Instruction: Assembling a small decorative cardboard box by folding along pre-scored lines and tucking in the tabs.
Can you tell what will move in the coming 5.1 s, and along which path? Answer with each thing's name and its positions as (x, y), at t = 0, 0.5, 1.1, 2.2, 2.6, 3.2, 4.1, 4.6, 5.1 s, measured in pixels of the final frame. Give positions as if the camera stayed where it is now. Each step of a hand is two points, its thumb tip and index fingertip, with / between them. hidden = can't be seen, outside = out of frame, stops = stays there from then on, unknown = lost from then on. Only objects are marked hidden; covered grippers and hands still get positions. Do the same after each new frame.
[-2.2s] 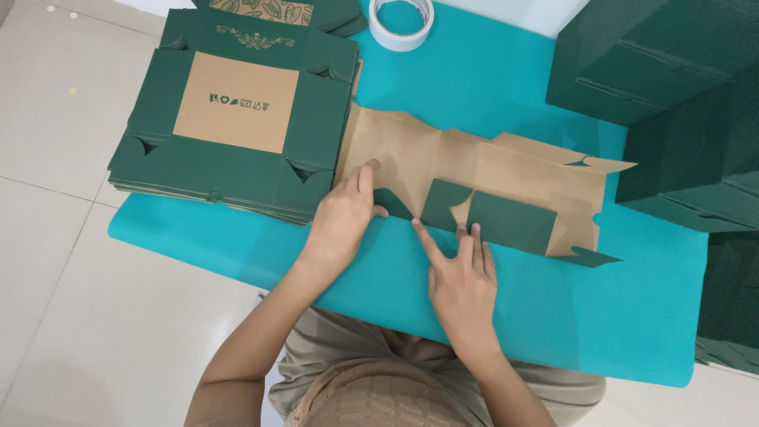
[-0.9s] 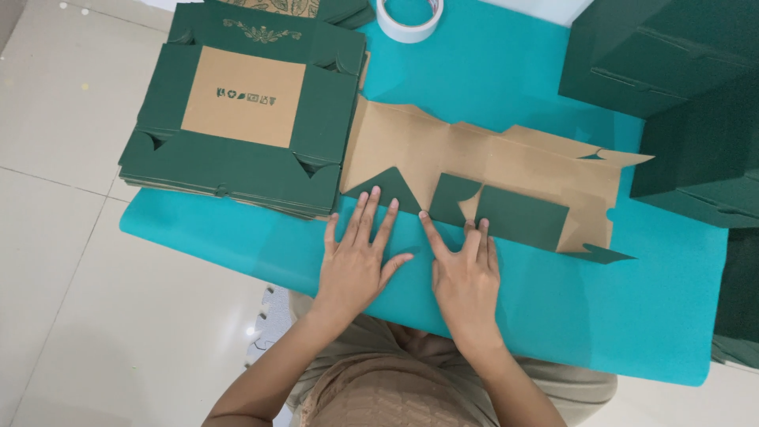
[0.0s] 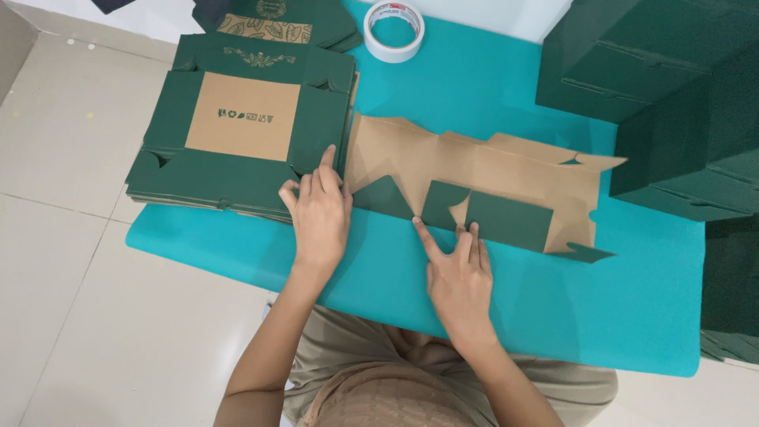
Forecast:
green and brown cardboard box: (472, 184) (428, 177) (431, 178) (425, 177) (426, 176) (423, 177) (425, 177) (438, 179) (457, 182)
left hand: (338, 186)/(331, 160) (291, 179)/(281, 144) (460, 225)/(460, 199) (472, 232)/(472, 228) (475, 232)/(474, 231) (479, 233)/(477, 230) (400, 232)/(397, 230) (429, 239)/(427, 237) (449, 241)/(445, 242)
right hand: (440, 254)/(418, 222) (401, 261)/(382, 229) (551, 258)/(563, 258) (523, 244)/(527, 237) (514, 245)/(517, 239) (491, 243)/(495, 239) (500, 235)/(499, 239) (495, 240)/(491, 246) (491, 244)/(488, 249)

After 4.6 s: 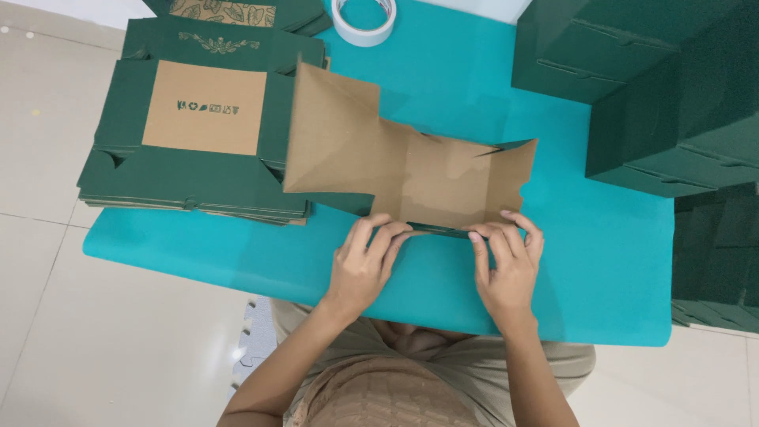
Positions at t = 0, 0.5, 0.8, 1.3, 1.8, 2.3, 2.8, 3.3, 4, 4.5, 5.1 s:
green and brown cardboard box: (413, 170) (433, 172) (432, 173) (441, 175) (465, 181) (469, 184) (446, 163) (462, 165) (444, 167) (447, 166) (465, 157)
left hand: (406, 231)/(405, 229) (427, 233)/(423, 234) (415, 226)/(437, 220) (427, 218)/(449, 205) (427, 233)/(454, 211) (446, 299)/(436, 247) (401, 206)/(390, 161) (388, 134)/(411, 119) (363, 236)/(363, 239) (360, 243)/(357, 249) (419, 227)/(413, 212)
right hand: (473, 229)/(469, 234) (469, 233)/(467, 238) (468, 232)/(466, 238) (465, 237)/(465, 236) (462, 233)/(469, 240) (559, 207)/(564, 176) (501, 255)/(494, 246) (399, 287)/(387, 259) (427, 208)/(427, 202) (430, 206)/(432, 204) (449, 214)/(431, 198)

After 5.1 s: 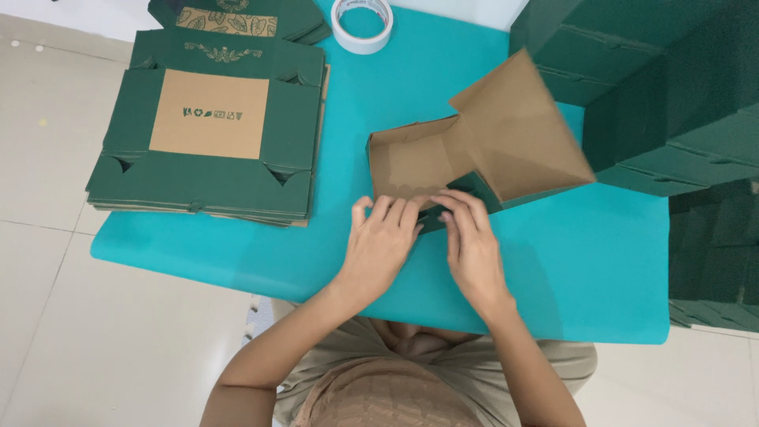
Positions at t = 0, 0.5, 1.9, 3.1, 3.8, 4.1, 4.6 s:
green and brown cardboard box: (463, 157) (478, 156) (482, 156) (484, 163) (478, 168) (465, 166) (473, 163)
left hand: (419, 227)/(413, 211) (414, 216)/(403, 213) (433, 225)/(428, 219) (436, 234)/(424, 221) (430, 242)/(424, 220) (411, 236)/(412, 228) (412, 225)/(407, 224)
right hand: (448, 212)/(431, 197) (494, 214)/(498, 207) (484, 215)/(491, 214) (486, 220)/(483, 222) (476, 224)/(461, 221) (484, 235)/(459, 210) (474, 231)/(452, 217)

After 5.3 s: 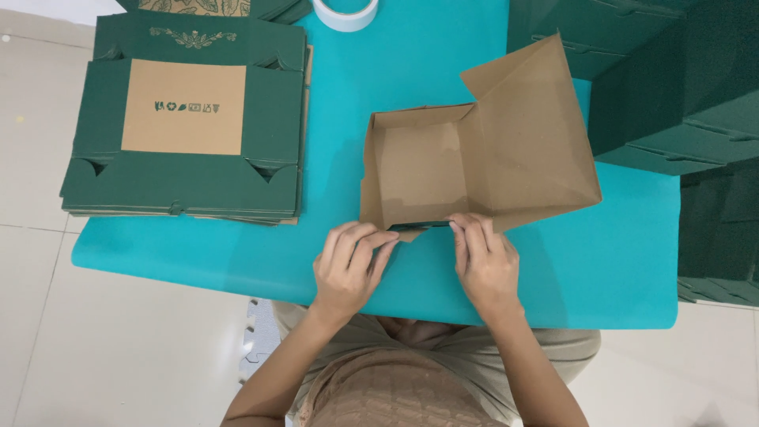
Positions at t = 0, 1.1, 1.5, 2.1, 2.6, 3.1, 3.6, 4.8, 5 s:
green and brown cardboard box: (467, 158) (466, 160) (464, 160) (465, 161) (460, 160) (461, 163) (463, 161) (465, 181) (462, 201)
left hand: (397, 235)/(387, 235) (393, 225)/(387, 230) (393, 227)/(388, 231) (408, 240)/(402, 241) (402, 234)/(397, 237) (406, 231)/(398, 240) (415, 234)/(409, 236) (392, 212)/(394, 201) (386, 204)/(366, 161)
right hand: (449, 222)/(452, 225) (446, 227)/(452, 233) (446, 229)/(450, 233) (440, 233)/(446, 233) (439, 237)/(443, 235) (440, 233)/(441, 233) (451, 227)/(450, 241) (472, 241)/(475, 243) (496, 232)/(481, 236)

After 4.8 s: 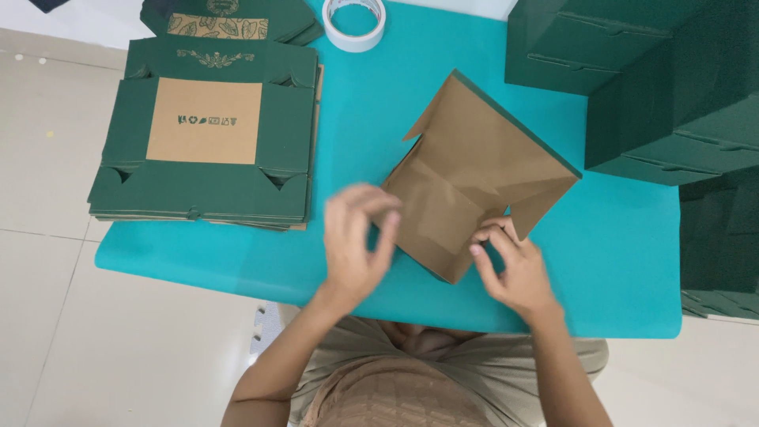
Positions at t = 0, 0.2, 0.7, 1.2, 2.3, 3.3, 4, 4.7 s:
green and brown cardboard box: (465, 187) (461, 205) (452, 211) (449, 214) (454, 220) stops
left hand: (395, 214)/(397, 204) (390, 208)/(370, 168) (395, 222)/(387, 179) (379, 213)/(364, 165) (380, 194)/(406, 176) (377, 245)/(389, 211) (377, 245)/(388, 213) (400, 264)/(407, 228)
right hand: (473, 246)/(476, 248) (495, 236)/(481, 240) (501, 238)/(501, 202) (541, 240)/(540, 202) (544, 213)/(544, 200) (503, 258)/(511, 235) (497, 262)/(508, 237) (500, 274)/(485, 249)

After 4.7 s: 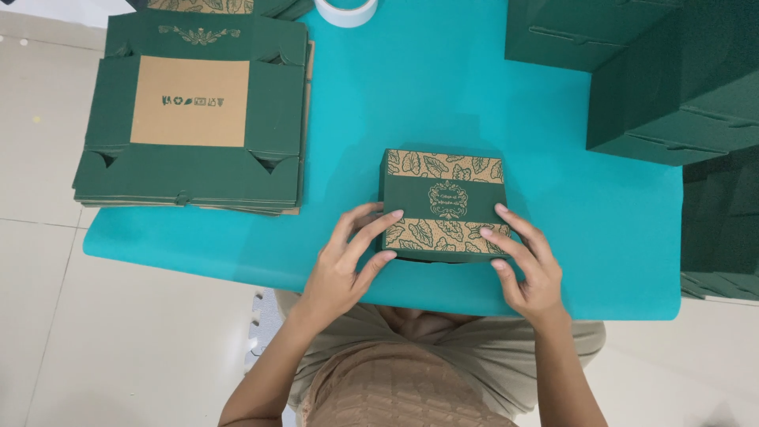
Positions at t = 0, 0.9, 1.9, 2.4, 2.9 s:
left hand: (394, 249)/(402, 212) (399, 255)/(404, 224) (426, 197)/(430, 148) (426, 201)/(432, 152) (353, 227)/(362, 182)
right hand: (497, 258)/(482, 232) (466, 261)/(466, 245) (454, 209)/(467, 162) (454, 211)/(466, 164) (497, 247)/(498, 198)

